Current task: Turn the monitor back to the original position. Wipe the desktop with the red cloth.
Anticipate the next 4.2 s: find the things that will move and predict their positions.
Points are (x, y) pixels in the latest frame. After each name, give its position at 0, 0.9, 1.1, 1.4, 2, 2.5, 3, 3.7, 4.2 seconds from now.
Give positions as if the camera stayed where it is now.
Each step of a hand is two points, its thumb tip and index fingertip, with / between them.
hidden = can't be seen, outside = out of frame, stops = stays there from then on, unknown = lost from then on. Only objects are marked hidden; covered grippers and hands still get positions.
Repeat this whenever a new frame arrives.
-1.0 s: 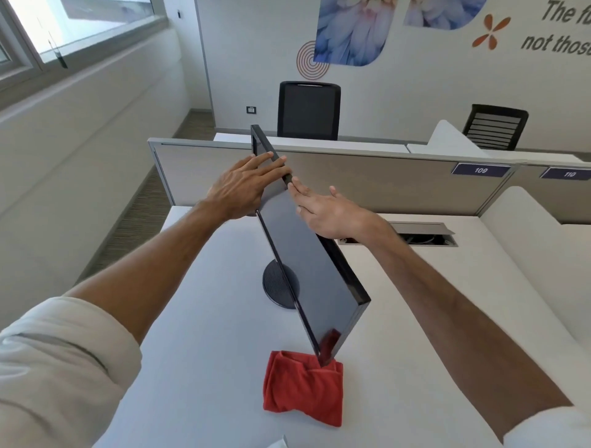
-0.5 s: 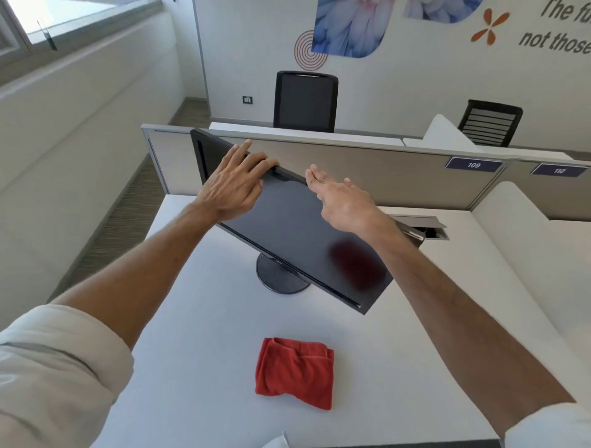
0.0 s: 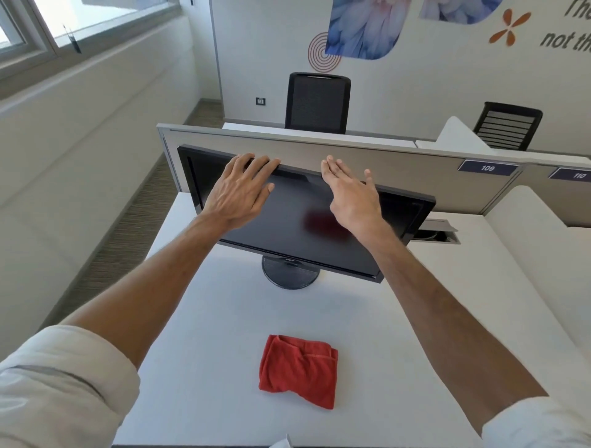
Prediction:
red cloth: (299, 369) (299, 369) (299, 369) (299, 369) (299, 369) (294, 371) (298, 358) (383, 297) (416, 284)
left hand: (269, 181)/(270, 156) (270, 192)/(268, 161) (272, 189)/(270, 158) (272, 191)/(270, 160) (264, 230)/(260, 199) (276, 360)/(284, 336) (271, 380)/(287, 348) (359, 307)/(374, 289) (397, 277)/(406, 248)
right hand: (347, 193)/(328, 156) (334, 175)/(329, 155) (332, 176)/(330, 156) (329, 182)/(332, 158) (328, 226)/(324, 200) (308, 355)/(302, 333) (319, 378)/(300, 352) (409, 310)/(402, 288) (422, 295)/(426, 284)

